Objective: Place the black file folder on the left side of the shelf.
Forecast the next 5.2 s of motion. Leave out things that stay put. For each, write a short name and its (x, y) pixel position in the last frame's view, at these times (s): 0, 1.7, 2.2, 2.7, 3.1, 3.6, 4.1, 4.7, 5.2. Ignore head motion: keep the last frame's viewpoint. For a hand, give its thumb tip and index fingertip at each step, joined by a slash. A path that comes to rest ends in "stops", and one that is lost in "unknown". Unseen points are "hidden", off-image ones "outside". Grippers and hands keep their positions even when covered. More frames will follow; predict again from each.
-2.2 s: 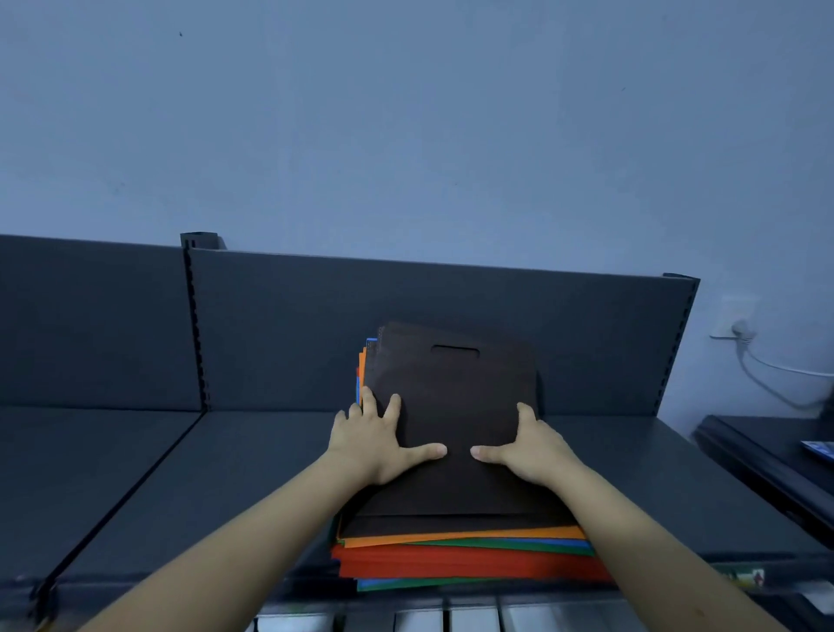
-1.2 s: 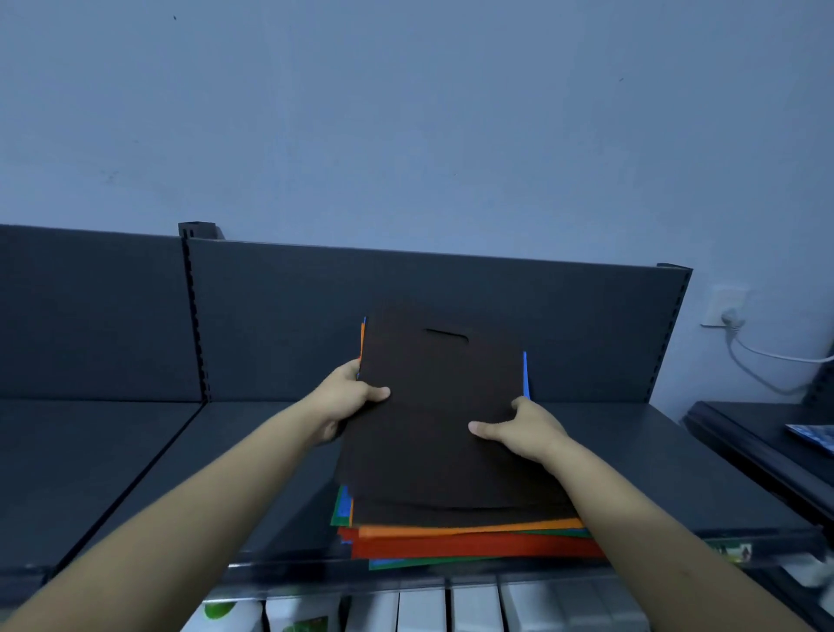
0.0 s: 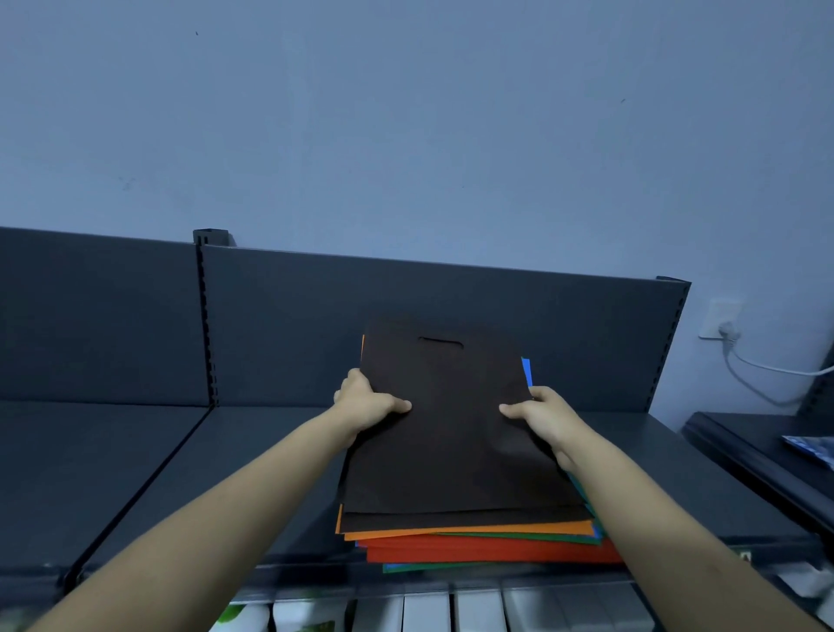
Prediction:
black flat bags with cut-out handles: (450, 422) (449, 436) (495, 411) (433, 407) (295, 416) (62, 450) outside outside outside
orange flat bags with cut-out handles: (450, 530) (330, 444) (363, 443) (464, 432) stops
left hand: (415, 402)/(374, 382) (358, 398)/(367, 406) (370, 386)/(363, 391) (328, 328)/(360, 358) (203, 386)/(220, 353) outside outside outside outside
right hand: (495, 407)/(518, 391) (522, 434)/(527, 422) (561, 405)/(562, 388) (502, 401)/(500, 385) (379, 375)/(384, 360) (150, 406)/(177, 378) (21, 416)/(68, 391) outside outside

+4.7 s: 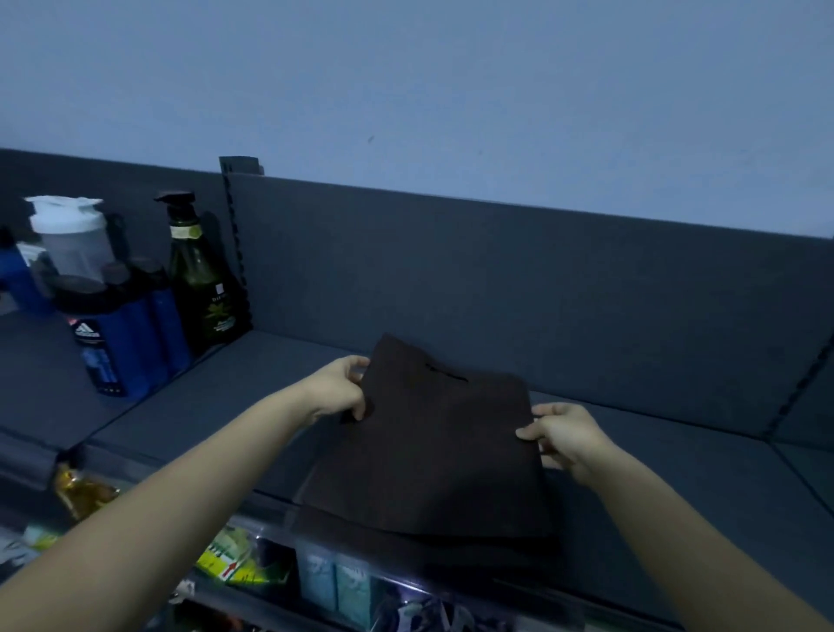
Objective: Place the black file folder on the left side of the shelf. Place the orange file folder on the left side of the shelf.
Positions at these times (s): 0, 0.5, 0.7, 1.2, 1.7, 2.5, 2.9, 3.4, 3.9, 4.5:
black flat bags with cut-out handles: (437, 450) (328, 424) (304, 421) (326, 418) (326, 418) hidden hidden hidden hidden hidden
left hand: (357, 417)/(371, 371) (279, 387)/(281, 346) (270, 376)/(261, 344) (378, 351)/(357, 304) (771, 419)/(704, 332) outside outside outside outside outside
right hand: (519, 439)/(527, 416) (393, 410)/(415, 394) (356, 398)/(387, 385) (485, 404)/(525, 389) outside outside unknown

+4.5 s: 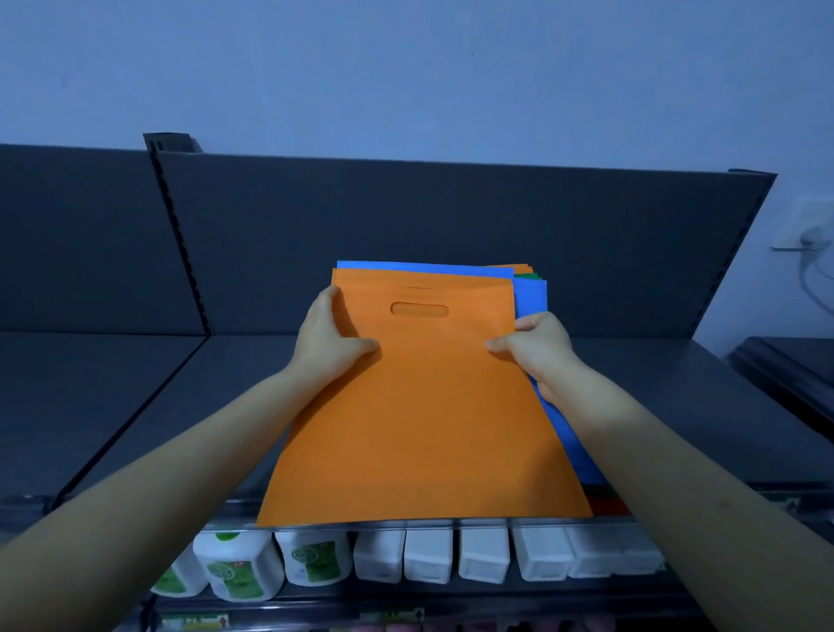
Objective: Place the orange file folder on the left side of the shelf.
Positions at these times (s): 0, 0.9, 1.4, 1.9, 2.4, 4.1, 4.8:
orange flat bags with cut-out handles: (424, 397) (414, 389) (410, 389) (413, 388) (412, 389) (244, 348) (36, 423)
left hand: (378, 338)/(333, 281) (375, 331)/(332, 267) (367, 326)/(326, 262) (364, 326)/(331, 264) (350, 325)/(331, 255) (88, 280)/(106, 287) unknown
right hand: (484, 343)/(512, 321) (482, 333)/(507, 318) (496, 327)/(503, 317) (481, 326)/(497, 313) (480, 329)/(504, 303) (251, 264)/(264, 265) (27, 344)/(44, 347)

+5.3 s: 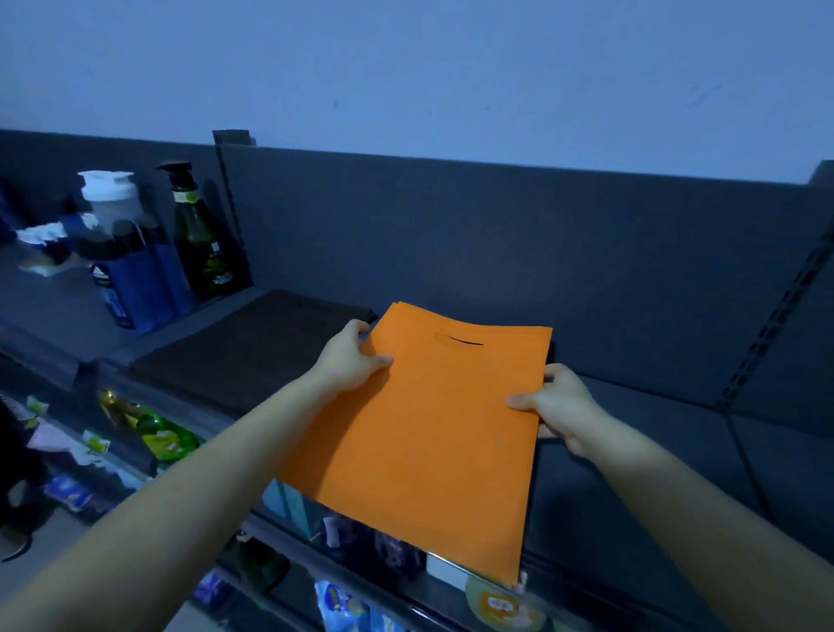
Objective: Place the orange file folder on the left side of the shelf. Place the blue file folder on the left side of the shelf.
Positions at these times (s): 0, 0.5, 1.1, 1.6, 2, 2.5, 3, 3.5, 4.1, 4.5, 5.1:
orange flat bags with cut-out handles: (437, 430) (368, 392) outside stops
left hand: (394, 358)/(366, 327) (385, 373)/(366, 347) (571, 376)/(526, 319) outside outside outside outside outside outside outside outside
right hand: (503, 402)/(521, 377) (456, 383)/(494, 360) (607, 390)/(660, 350) outside outside outside outside outside outside outside outside

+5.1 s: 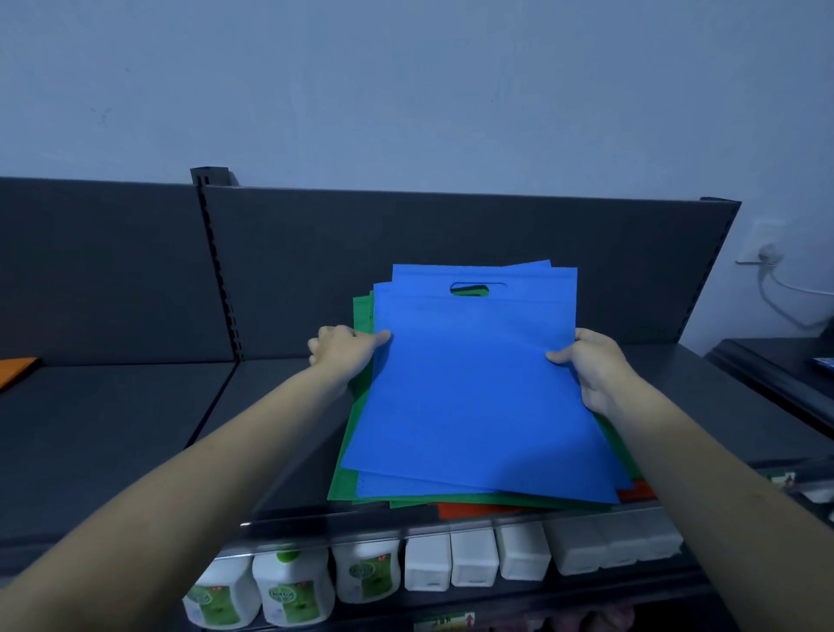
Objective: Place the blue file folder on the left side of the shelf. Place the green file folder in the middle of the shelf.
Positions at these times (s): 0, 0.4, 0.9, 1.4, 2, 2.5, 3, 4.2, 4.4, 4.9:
blue flat bags with cut-out handles: (476, 384) (476, 370) (479, 381) (384, 373) (114, 429) (134, 443) (137, 448) (77, 431) stops
green flat bags with cut-out handles: (358, 404) (358, 404) (358, 404) (358, 404) (358, 404) (358, 404) (358, 404) (444, 399) (450, 399) (395, 409)
left hand: (382, 329)/(364, 355) (403, 326)/(372, 311) (426, 337)/(413, 312) (316, 330)/(308, 312) outside outside (6, 425)/(32, 404) (394, 345)/(345, 321) (393, 367)/(357, 357) (335, 348)/(324, 330)
right hand: (550, 361)/(542, 341) (550, 349)/(543, 331) (547, 337)/(557, 333) (462, 328)/(467, 311) (138, 382)/(180, 356) (126, 404)/(166, 377) (95, 423)/(165, 388) (486, 369)/(523, 356) (499, 372)/(529, 372) (460, 357)/(469, 333)

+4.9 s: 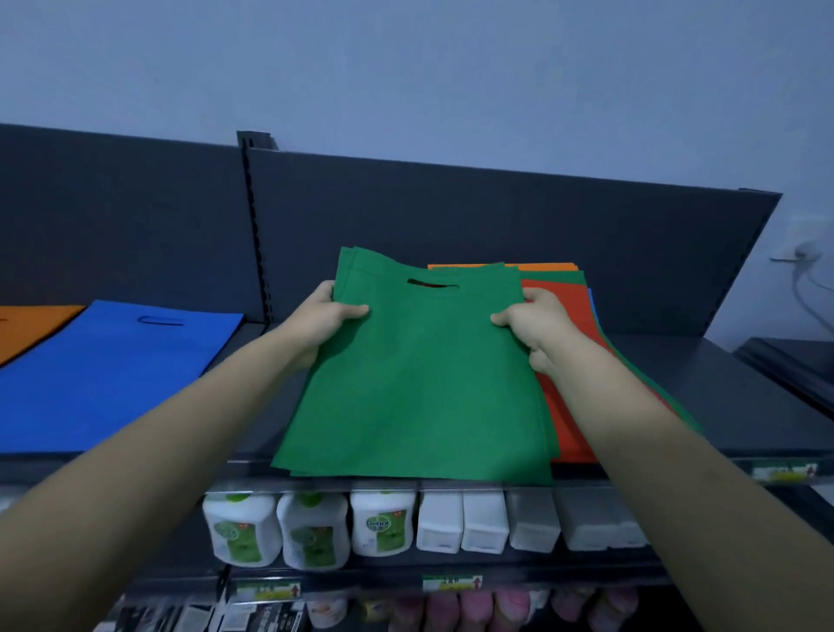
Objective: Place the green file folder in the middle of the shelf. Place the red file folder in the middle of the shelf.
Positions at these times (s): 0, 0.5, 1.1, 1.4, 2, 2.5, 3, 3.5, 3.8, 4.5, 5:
green flat bags with cut-out handles: (420, 371) (282, 402) (309, 404) (318, 402) (258, 397) (211, 395) (239, 395) (229, 390) (205, 381) stops
red flat bags with cut-out handles: (573, 378) (573, 378) (573, 378) (573, 378) (573, 378) (573, 378) (573, 378) (573, 378) (573, 378) (521, 368) (539, 379)
left hand: (366, 307)/(356, 291) (238, 335)/(227, 323) (256, 367)/(239, 342) (250, 363)/(233, 344) (205, 359)/(188, 333) (156, 354)/(140, 331) (193, 359)/(178, 336) (275, 368)/(277, 335) (311, 393)/(319, 361) (473, 340)/(457, 354) (505, 360)/(489, 356)
right hand: (487, 324)/(496, 303) (329, 341)/(364, 283) (358, 373)/(378, 356) (366, 370)/(397, 351) (296, 371)/(325, 345) (243, 368)/(280, 337) (299, 364)/(322, 340) (302, 377)/(324, 369) (331, 390)/(351, 376) (534, 361)/(592, 365) (572, 357)/(617, 358)

